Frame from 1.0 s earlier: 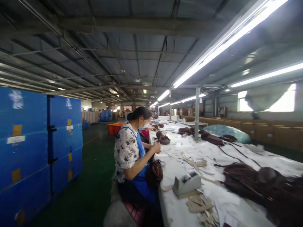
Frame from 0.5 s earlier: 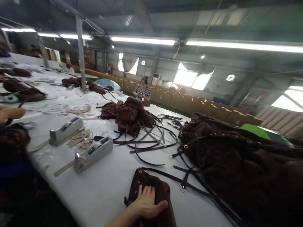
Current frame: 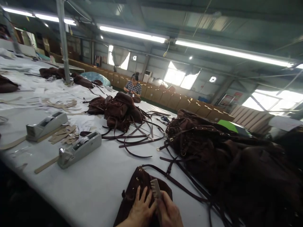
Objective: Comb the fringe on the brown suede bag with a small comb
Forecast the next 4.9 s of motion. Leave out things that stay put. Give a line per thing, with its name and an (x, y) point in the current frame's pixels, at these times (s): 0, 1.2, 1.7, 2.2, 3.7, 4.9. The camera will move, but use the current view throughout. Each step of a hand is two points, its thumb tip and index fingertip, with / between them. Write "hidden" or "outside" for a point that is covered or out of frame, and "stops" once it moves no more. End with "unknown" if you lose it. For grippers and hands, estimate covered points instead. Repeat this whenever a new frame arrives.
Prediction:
small grey comb: (156, 191) (169, 220) (175, 220) (182, 221) (184, 226) hidden
brown suede fringed bag: (144, 197) (153, 208) (156, 213) hidden (156, 214) (151, 208)
left hand: (153, 212)/(158, 197) (164, 198)/(164, 187) (164, 196)/(163, 185) unknown
right hand: (160, 196)/(155, 195) outside/(172, 224) unknown

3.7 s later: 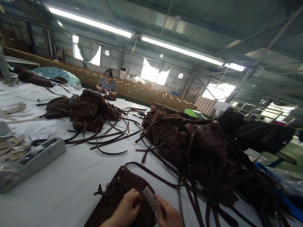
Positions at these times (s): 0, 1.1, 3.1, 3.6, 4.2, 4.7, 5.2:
small grey comb: (151, 199) hidden (129, 196) (136, 222) (139, 197) (122, 190) (125, 199)
brown suede fringed bag: (128, 198) (124, 194) (122, 192) (126, 200) (121, 196) (122, 192) (122, 192)
left hand: (137, 207)/(140, 207) (131, 181)/(128, 172) (126, 194)/(126, 199) (125, 189)/(131, 181) (125, 219)/(133, 213) (112, 177)/(121, 173) (116, 173)/(120, 171)

